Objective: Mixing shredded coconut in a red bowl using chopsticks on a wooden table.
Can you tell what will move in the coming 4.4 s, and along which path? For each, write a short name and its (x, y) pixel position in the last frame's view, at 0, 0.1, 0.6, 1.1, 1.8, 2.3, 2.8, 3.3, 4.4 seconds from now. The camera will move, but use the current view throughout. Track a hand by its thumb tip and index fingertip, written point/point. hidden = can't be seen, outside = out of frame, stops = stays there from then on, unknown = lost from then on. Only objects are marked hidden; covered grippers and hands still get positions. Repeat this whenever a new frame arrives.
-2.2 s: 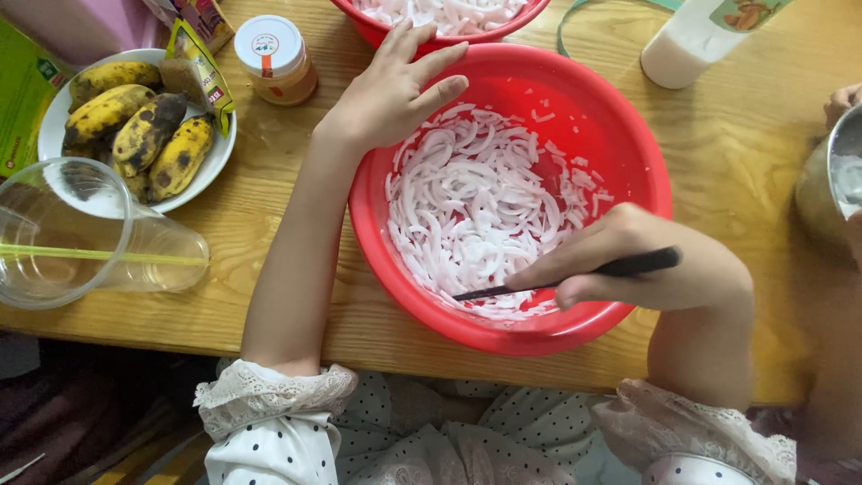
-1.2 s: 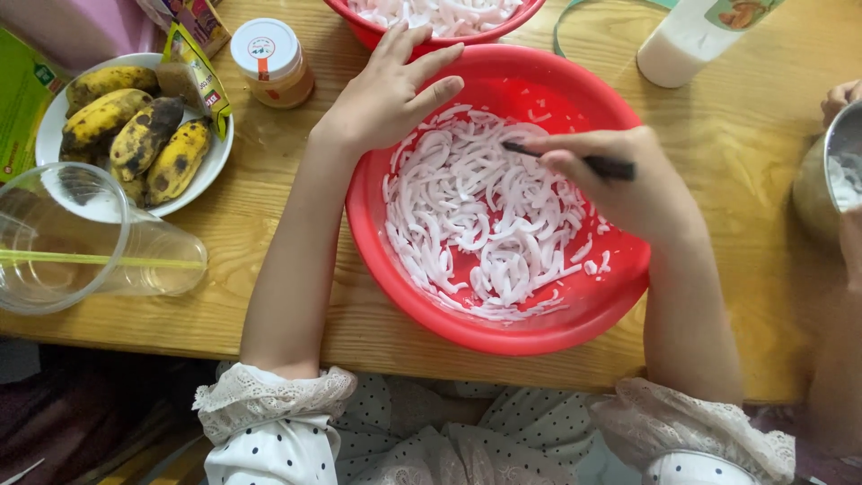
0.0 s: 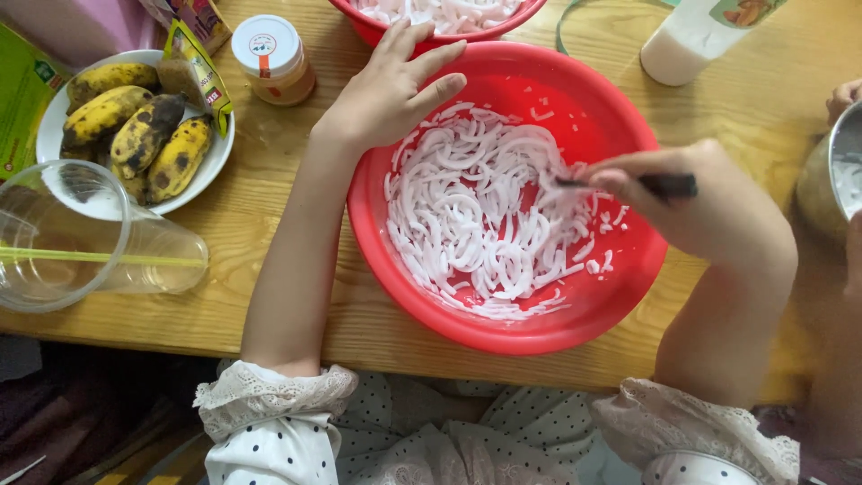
pair of black chopsticks: (628, 185) (624, 207) (605, 289) (656, 184) (554, 247) (611, 154) (553, 254) (564, 176) (612, 187)
right hand: (604, 180)/(591, 177) (595, 214)/(578, 208) (587, 306)/(549, 295) (621, 179)/(601, 178) (542, 262)/(508, 246) (585, 146)/(569, 138) (539, 266)/(498, 256) (529, 188)/(517, 169) (578, 191)/(568, 185)

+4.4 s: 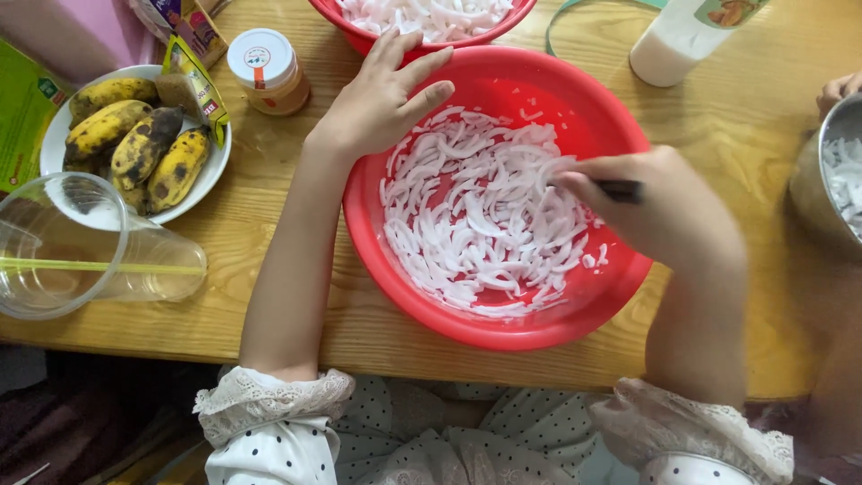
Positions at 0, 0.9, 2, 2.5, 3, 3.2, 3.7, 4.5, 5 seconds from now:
pair of black chopsticks: (598, 187) (591, 274) (546, 279) (587, 220) (585, 226) (559, 278) (582, 292) (558, 303) (527, 234)
right hand: (564, 191)/(556, 186) (556, 283)/(544, 271) (513, 282)/(488, 263) (553, 220)/(550, 225) (550, 233)/(554, 240) (524, 283)/(503, 264) (543, 286)/(542, 286) (525, 324)/(491, 303) (499, 253)/(468, 230)

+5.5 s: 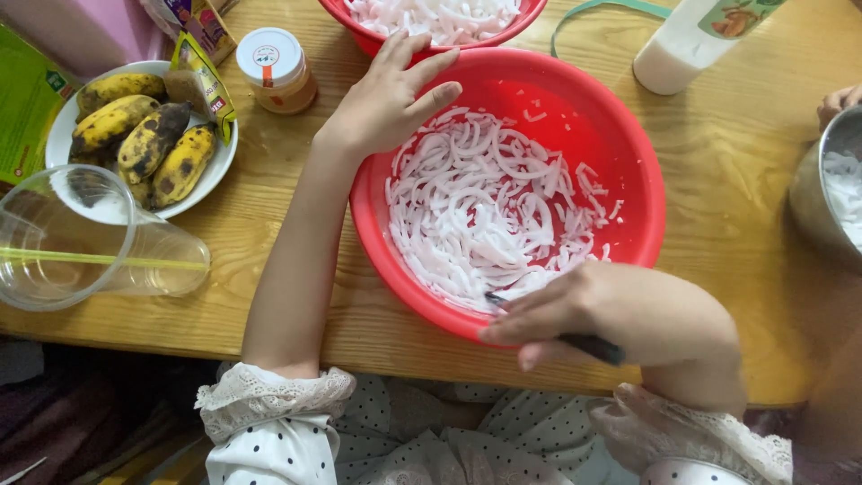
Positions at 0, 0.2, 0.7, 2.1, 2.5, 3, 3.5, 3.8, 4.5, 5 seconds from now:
pair of black chopsticks: (558, 331) (534, 263) (543, 223) (495, 144) (501, 103) (528, 84) (488, 119) (492, 116) (509, 111) (512, 205)
white shredded coconut: (485, 213) (485, 213) (483, 219) (477, 227) stops
right hand: (523, 351)/(487, 324) (503, 296)/(460, 279) (521, 228)/(537, 237) (477, 131)/(461, 140) (486, 85)/(465, 105) (515, 61)/(495, 77) (477, 89)/(462, 102) (476, 92)/(455, 112) (488, 94)/(474, 110) (479, 182)/(479, 218)

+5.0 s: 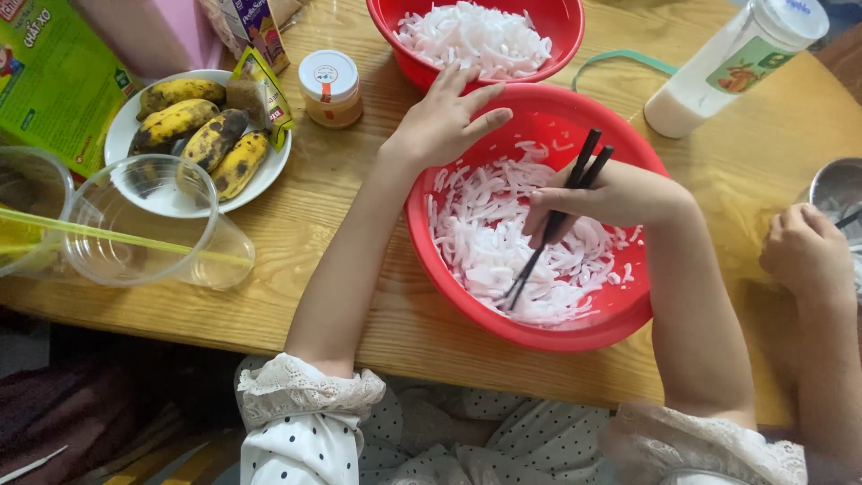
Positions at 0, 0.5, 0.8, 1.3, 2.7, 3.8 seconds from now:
pair of black chopsticks: (556, 220) (605, 172) (570, 153) (552, 171) (600, 139) (555, 148)
right hand: (529, 197)/(523, 231) (578, 145)/(582, 183) (540, 142)/(544, 153) (542, 136)/(512, 185) (613, 82)/(572, 114) (586, 95)/(552, 145)

